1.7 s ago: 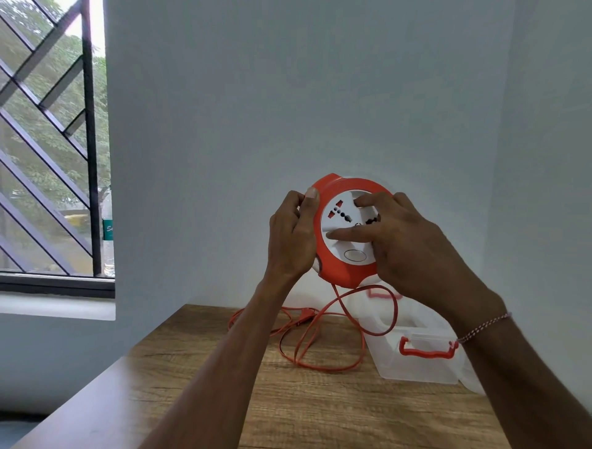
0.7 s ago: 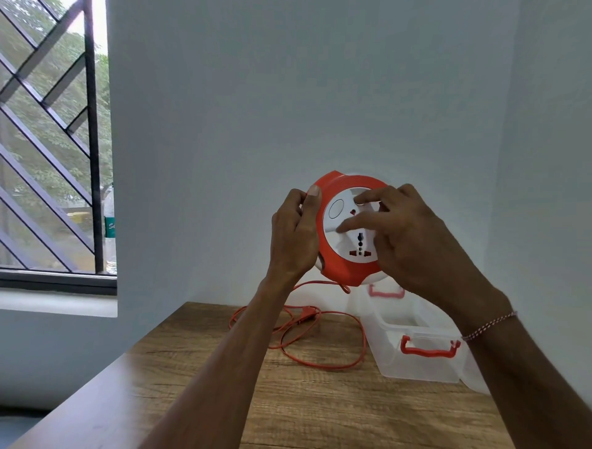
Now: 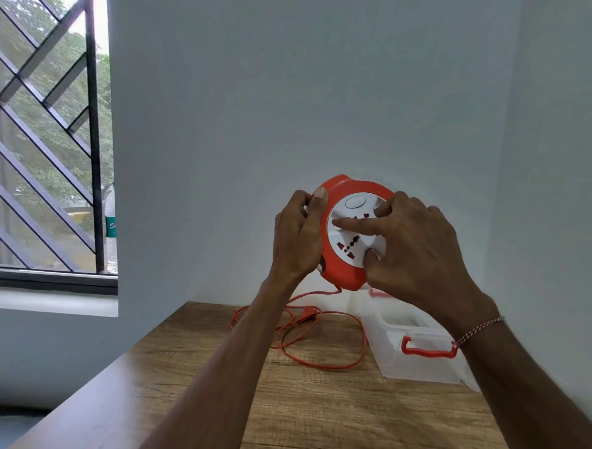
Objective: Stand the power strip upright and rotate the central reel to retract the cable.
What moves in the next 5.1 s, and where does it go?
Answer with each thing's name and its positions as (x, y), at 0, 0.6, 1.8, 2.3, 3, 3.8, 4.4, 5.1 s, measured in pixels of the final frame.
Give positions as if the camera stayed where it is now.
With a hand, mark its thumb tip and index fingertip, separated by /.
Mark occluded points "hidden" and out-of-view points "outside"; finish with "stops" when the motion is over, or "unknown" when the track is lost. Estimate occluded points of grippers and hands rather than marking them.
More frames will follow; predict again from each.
right hand: (354, 260)/(346, 219) (339, 230)/(368, 202) (341, 239)/(357, 199) (346, 225)/(366, 202) (354, 254)/(346, 215) (359, 269)/(340, 235) (344, 244)/(357, 199) (360, 269)/(338, 235)

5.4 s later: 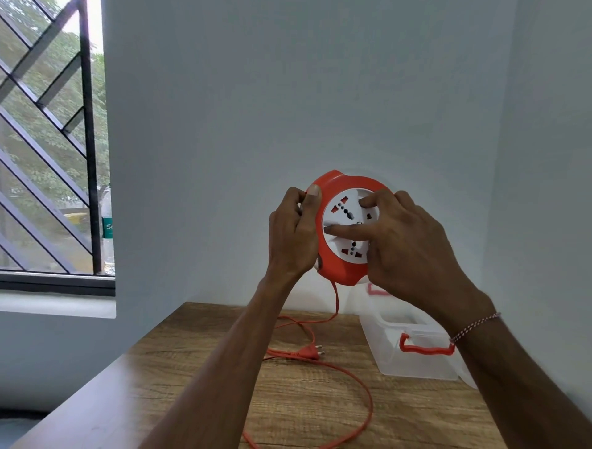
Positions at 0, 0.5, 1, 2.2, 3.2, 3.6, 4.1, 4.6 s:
right hand: (350, 272)/(337, 229) (338, 227)/(365, 191) (356, 255)/(336, 223) (358, 255)/(339, 227) (336, 228)/(361, 195) (354, 255)/(337, 224) (351, 266)/(341, 227) (342, 246)/(348, 203)

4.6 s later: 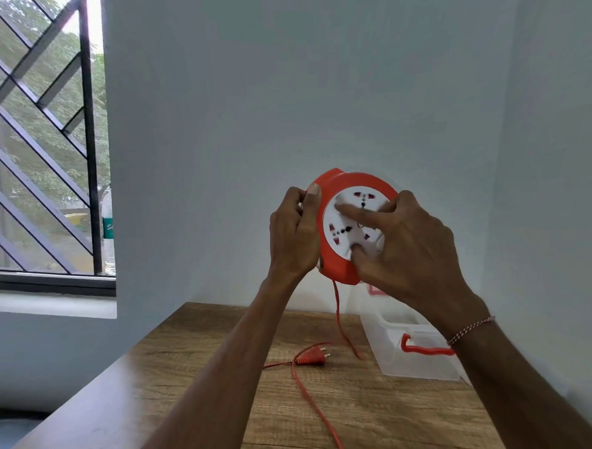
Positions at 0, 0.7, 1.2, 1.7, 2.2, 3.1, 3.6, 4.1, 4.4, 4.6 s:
right hand: (344, 246)/(349, 203) (363, 245)/(344, 224) (346, 241)/(352, 197) (361, 233)/(357, 214) (353, 253)/(348, 207) (354, 270)/(339, 232) (344, 223)/(365, 192) (364, 249)/(345, 226) (356, 265)/(342, 225) (349, 248)/(349, 205)

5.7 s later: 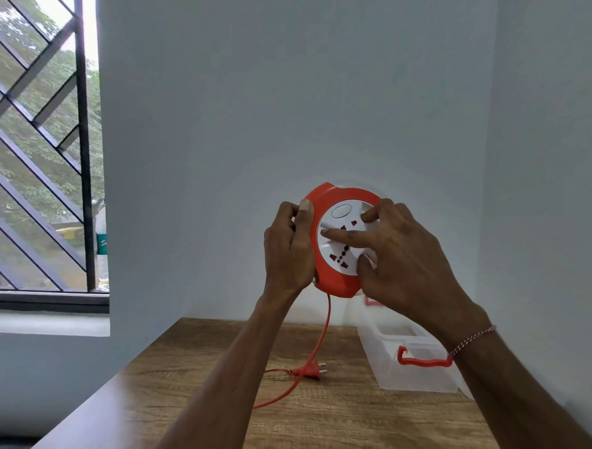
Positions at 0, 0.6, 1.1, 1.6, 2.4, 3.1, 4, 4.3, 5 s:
left hand: (305, 203)/(314, 213) (301, 202)/(310, 211) (304, 201)/(309, 209) (304, 202)/(309, 211) (294, 197)/(304, 208) (301, 200)/(307, 215) (305, 201)/(310, 216) (310, 202)/(314, 216) (305, 204)/(310, 217)
right hand: (350, 272)/(336, 231) (334, 243)/(352, 210) (352, 289)/(336, 249) (350, 286)/(336, 244) (350, 264)/(337, 239) (334, 254)/(345, 211) (355, 270)/(332, 233) (343, 268)/(343, 228) (345, 242)/(356, 208)

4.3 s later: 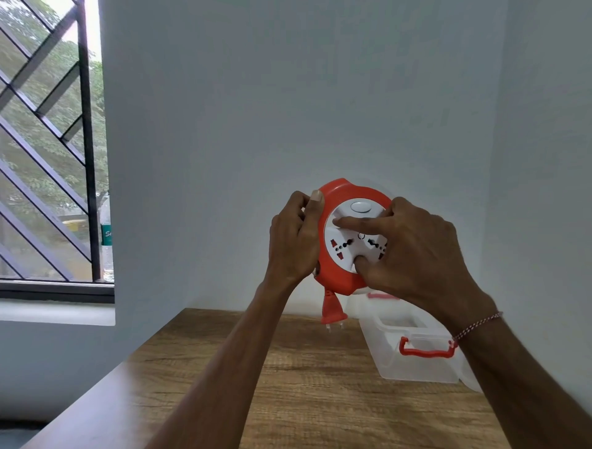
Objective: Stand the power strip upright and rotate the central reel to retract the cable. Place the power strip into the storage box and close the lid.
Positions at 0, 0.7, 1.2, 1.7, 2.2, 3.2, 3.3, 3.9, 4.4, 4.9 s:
red and white power strip reel: (359, 237) (357, 235) (381, 237) (462, 249) (526, 266) (434, 274) (421, 271) (346, 318) (338, 361) (339, 361)
clear storage box with red latches: (411, 337) (411, 337) (411, 337) (411, 337) (408, 338) (341, 369) (338, 374) (349, 385) stops
left hand: (314, 193)/(318, 207) (309, 195)/(314, 208) (324, 198)/(336, 211) (383, 240)/(391, 260) (452, 337)/(427, 329) (283, 330)/(280, 306) (279, 333)/(283, 308) (283, 322)/(288, 308) (282, 322)/(289, 309) (285, 316)/(288, 305)
right hand: (347, 259)/(347, 219) (350, 233)/(360, 199) (397, 238)/(406, 221) (486, 238)/(492, 236) (564, 248)/(556, 254) (467, 254)/(454, 257) (453, 247)/(440, 254) (352, 287)/(359, 290) (334, 339)/(349, 345) (377, 314)/(387, 305)

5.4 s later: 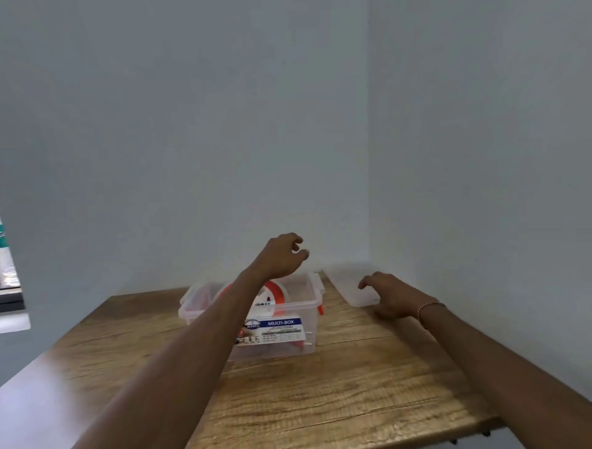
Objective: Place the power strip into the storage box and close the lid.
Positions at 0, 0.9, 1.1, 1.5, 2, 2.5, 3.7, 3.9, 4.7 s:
clear plastic lid: (356, 282) (323, 230) (299, 197) (243, 225) (233, 281) (236, 290) (241, 291) (241, 290) (236, 287)
left hand: (308, 250)/(301, 239) (292, 239)/(269, 215) (269, 222)/(231, 198) (203, 205)/(193, 226) (200, 264)/(182, 278) (202, 280)/(184, 294) (208, 291)/(201, 290) (207, 297)/(202, 290) (200, 293)/(207, 288)
right hand: (377, 307)/(360, 286) (357, 239)/(351, 232) (341, 214)/(340, 204) (313, 199)/(327, 176) (301, 252)/(309, 242) (304, 265)/(309, 268) (297, 274)/(301, 279) (302, 282)/(299, 281) (306, 274)/(299, 271)

